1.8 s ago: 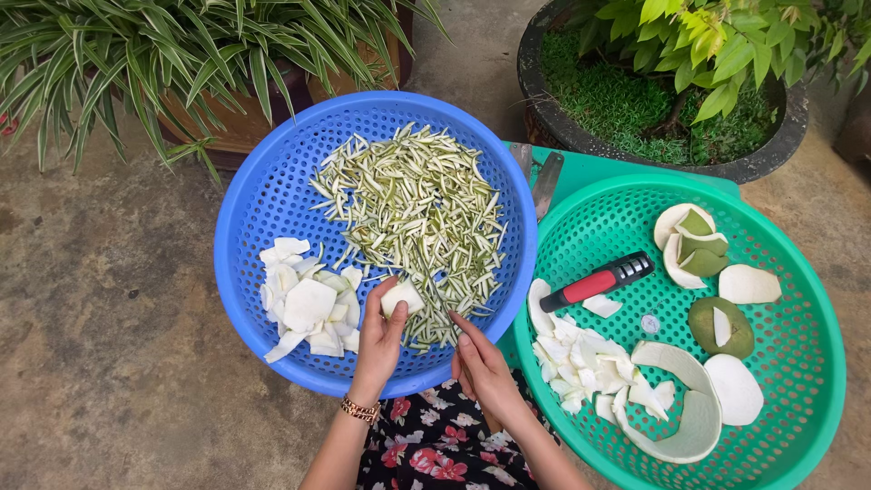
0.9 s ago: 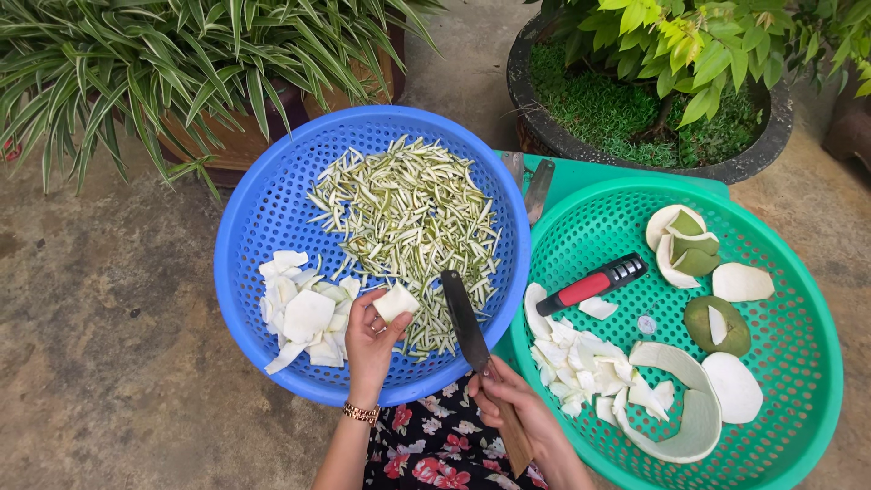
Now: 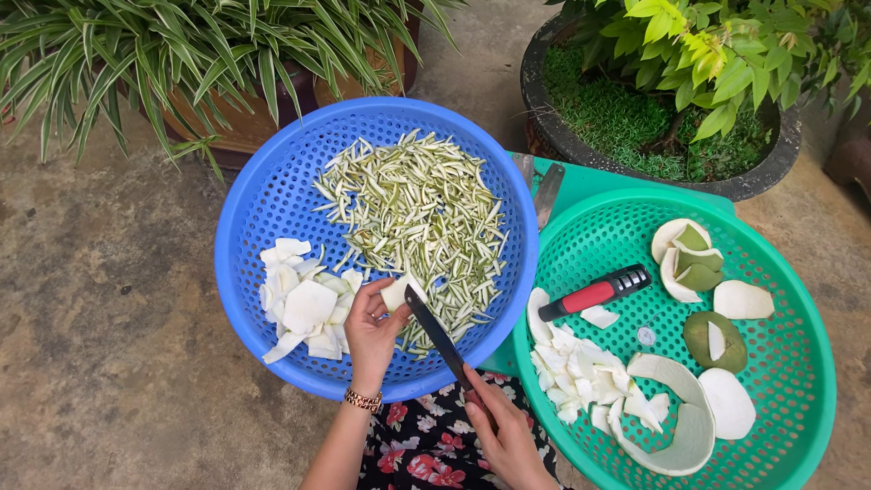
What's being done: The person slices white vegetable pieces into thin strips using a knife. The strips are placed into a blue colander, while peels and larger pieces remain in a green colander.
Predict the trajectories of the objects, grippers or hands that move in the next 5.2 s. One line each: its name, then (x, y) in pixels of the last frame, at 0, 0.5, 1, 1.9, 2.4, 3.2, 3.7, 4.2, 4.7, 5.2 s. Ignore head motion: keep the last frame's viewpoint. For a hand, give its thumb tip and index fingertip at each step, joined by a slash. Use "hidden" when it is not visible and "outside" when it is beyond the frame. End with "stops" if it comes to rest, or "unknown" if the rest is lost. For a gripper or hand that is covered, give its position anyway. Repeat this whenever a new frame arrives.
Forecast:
black-bladed knife with wooden handle: (449, 354) (448, 315) (443, 346) (445, 352) (453, 318) (444, 344) (443, 345) (445, 341) (454, 324) (445, 351)
small square piece of pomelo peel: (400, 293) (423, 313) (399, 295) (399, 297) (417, 311) (406, 300) (402, 297) (410, 301) (426, 314) (403, 292)
left hand: (410, 306)/(392, 281) (429, 323)/(421, 300) (408, 304)/(398, 285) (412, 306)/(398, 286) (420, 320)/(415, 297) (414, 309)/(407, 286) (411, 309)/(397, 279) (417, 313)/(409, 285) (428, 321)/(417, 286) (414, 304)/(399, 285)
right hand: (468, 407)/(470, 367) (469, 357)/(466, 330) (467, 392)/(465, 360) (469, 402)/(466, 368) (475, 363)/(465, 339) (465, 393)/(461, 360) (466, 394)/(461, 363) (465, 388)/(461, 355) (473, 362)/(462, 336) (467, 400)/(464, 365)

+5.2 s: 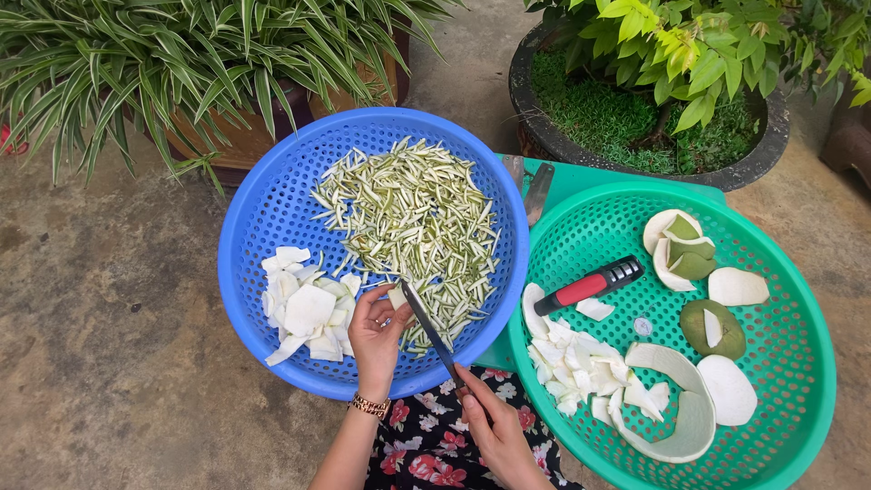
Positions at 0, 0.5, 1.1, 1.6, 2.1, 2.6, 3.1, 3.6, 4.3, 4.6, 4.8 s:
black-bladed knife with wooden handle: (442, 351) (436, 335) (439, 316) (433, 326) (431, 346) (433, 326) (430, 326) (431, 348) (439, 328) (425, 356) (424, 360)
small square piece of pomelo peel: (399, 295) (403, 300) (413, 309) (414, 316) (400, 297) (405, 301) (413, 316) (397, 304) (398, 296) (392, 292) (390, 292)
left hand: (409, 307)/(394, 288) (409, 308)/(398, 294) (413, 311)/(404, 307) (413, 315)/(407, 315) (396, 301)/(392, 303) (403, 307)/(397, 305) (412, 312)/(409, 311) (395, 303)/(395, 304) (392, 292)/(395, 294) (383, 290)/(385, 294) (381, 287)/(380, 292)
right hand: (465, 399)/(461, 365) (458, 378)/(450, 350) (459, 356)/(449, 330) (453, 366)/(447, 338) (454, 388)/(447, 357) (456, 367)/(445, 341) (451, 366)/(445, 336) (453, 390)/(445, 360) (459, 366)/(447, 342) (449, 402)/(447, 370) (446, 404)/(444, 372)

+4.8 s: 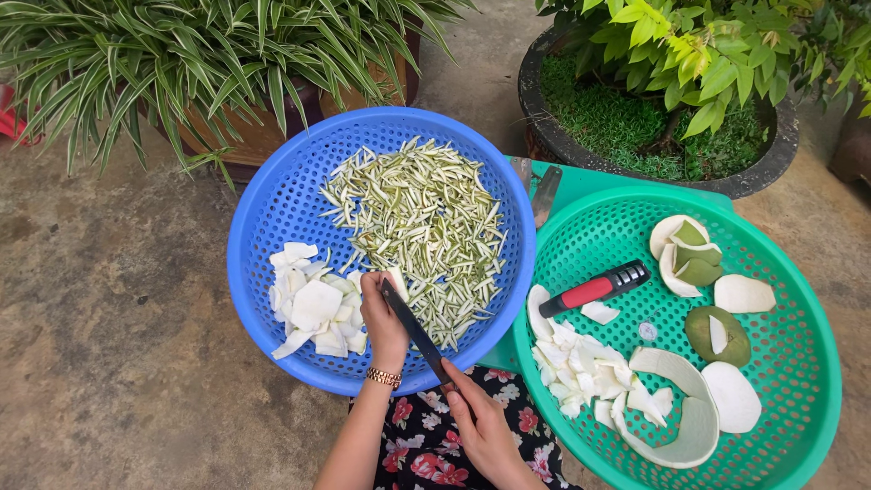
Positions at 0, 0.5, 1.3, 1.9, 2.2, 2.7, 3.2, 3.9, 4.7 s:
black-bladed knife with wooden handle: (429, 350) (432, 346) (429, 334) (435, 322) (476, 323) (492, 317) (473, 329) (472, 308) (466, 309)
small square piece of pomelo peel: (397, 283) (397, 278) (399, 277) (402, 279) (439, 260) (441, 247) (441, 271) (455, 299) (451, 300)
left hand: (388, 277)/(387, 283) (386, 271)/(387, 279) (387, 274)/(390, 280) (393, 272)/(395, 280) (383, 268)/(382, 273) (439, 258)/(441, 253) (440, 282)/(439, 267) (447, 306)/(451, 300) (445, 301)/(449, 296)
right hand: (450, 394)/(448, 362) (453, 392)/(454, 361) (449, 375)/(444, 345) (451, 363)/(448, 333) (489, 353)/(479, 329) (507, 358)/(496, 338) (490, 373)/(486, 347) (487, 345)/(479, 322) (484, 357)/(481, 327)

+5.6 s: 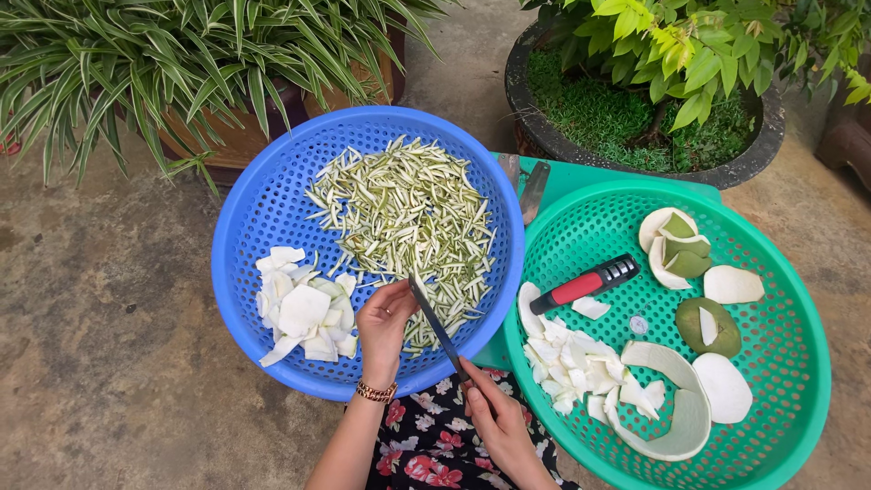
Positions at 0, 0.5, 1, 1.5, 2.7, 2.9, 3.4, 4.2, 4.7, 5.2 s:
black-bladed knife with wooden handle: (448, 346) (447, 342) (446, 349) (448, 345) (437, 315) (436, 311) (500, 312) (689, 398) (677, 405) (641, 407)
small square piece of pomelo peel: (415, 287) (418, 294) (413, 283) (417, 287) (437, 304) (436, 304) hidden hidden hidden hidden
long curved strip of pomelo peel: (687, 407) (687, 407) (687, 407) (687, 407) (687, 407) (687, 407) (687, 407) (687, 407) (679, 370) (672, 374)
left hand: (412, 296)/(410, 281) (414, 300)/(418, 291) (406, 289)/(403, 277) (409, 295)/(411, 285) (423, 317)/(436, 309) (424, 320)/(437, 309) (412, 299)/(408, 283) (581, 306)/(584, 305) (611, 342)/(608, 311) (606, 325)/(600, 311)
right hand: (469, 392)/(463, 361) (468, 390)/(467, 358) (468, 398)/(466, 363) (469, 393)/(468, 361) (459, 359)/(459, 323) (457, 352)/(456, 318) (518, 347)/(504, 322) (689, 433)/(678, 407) (680, 442)/(672, 416) (646, 442)/(637, 418)

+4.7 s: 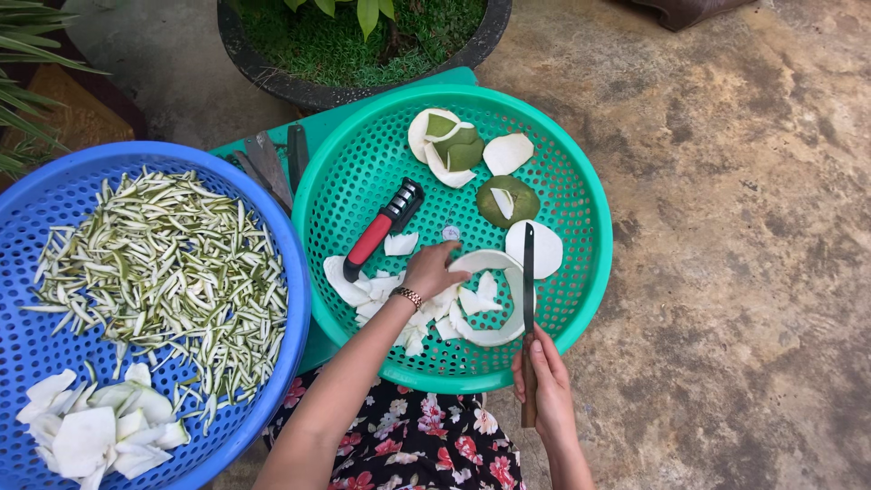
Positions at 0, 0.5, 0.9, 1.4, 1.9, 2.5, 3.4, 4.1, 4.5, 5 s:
black-bladed knife with wooden handle: (528, 313) (504, 328) (480, 308) (462, 309) (442, 316) (421, 318) (366, 323) (310, 349) (299, 346) (300, 347)
long curved strip of pomelo peel: (514, 283) (510, 290) (508, 294) (402, 271) stops
broad white piece of pomelo peel: hidden hidden hidden (407, 261) (371, 279) (356, 286) (279, 294) (190, 310) (180, 316) (181, 318)
left hand: (466, 279)/(456, 251) (449, 269)/(443, 258) (442, 282)/(447, 269) (408, 260)/(406, 247) (365, 272)/(359, 262) (347, 283)/(341, 269) (288, 299)/(261, 271) (227, 321)/(144, 307) (224, 330)/(138, 309) (228, 332)/(139, 309)
right hand: (538, 346)/(530, 323) (515, 360)/(507, 339) (490, 331)/(480, 314) (480, 338)/(468, 323) (470, 340)/(450, 326) (448, 342)/(432, 329) (391, 358)/(379, 334) (346, 387)/(335, 359) (333, 383)/(326, 349) (338, 384)/(330, 350)

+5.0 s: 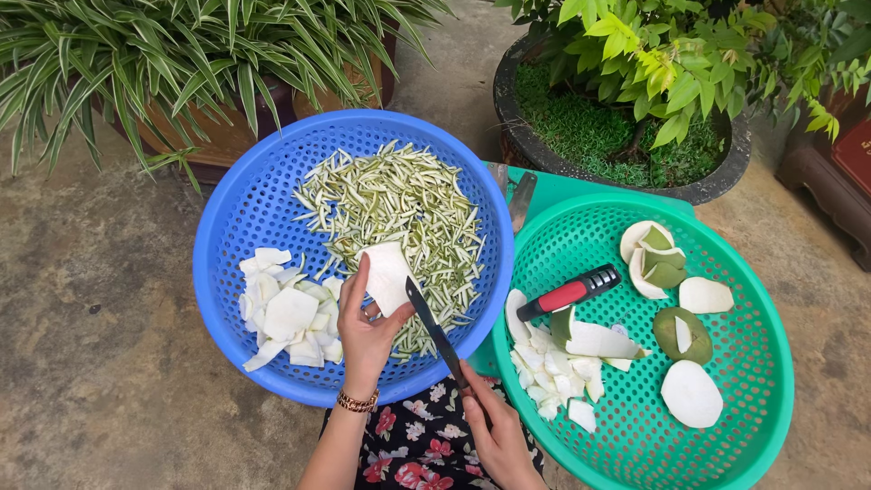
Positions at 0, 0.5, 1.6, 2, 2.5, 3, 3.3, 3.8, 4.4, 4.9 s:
black-bladed knife with wooden handle: (446, 348) (448, 317) (459, 309) (457, 318) (481, 318) (444, 342) (443, 345) (444, 337) (435, 309) (460, 319)
broad white piece of pomelo peel: (388, 276) (416, 298) (421, 320) (367, 291) (362, 274) (409, 292) (415, 298) (419, 295) (430, 296) (440, 308)
left hand: (413, 306)/(366, 254) (432, 326)/(403, 271) (430, 351)/(414, 289) (403, 305)/(367, 274) (397, 286)/(360, 257) (400, 301)/(395, 288) (401, 308)/(397, 292) (404, 317)/(409, 299) (417, 320)/(418, 299) (428, 326)/(422, 299)
right hand: (467, 399)/(469, 365) (467, 364)/(466, 334) (465, 331)/(456, 310) (466, 360)/(478, 323) (486, 362)/(502, 325) (466, 386)/(464, 354) (465, 389)/(463, 356) (466, 378)/(465, 343) (454, 351)/(457, 316) (477, 363)/(479, 328)

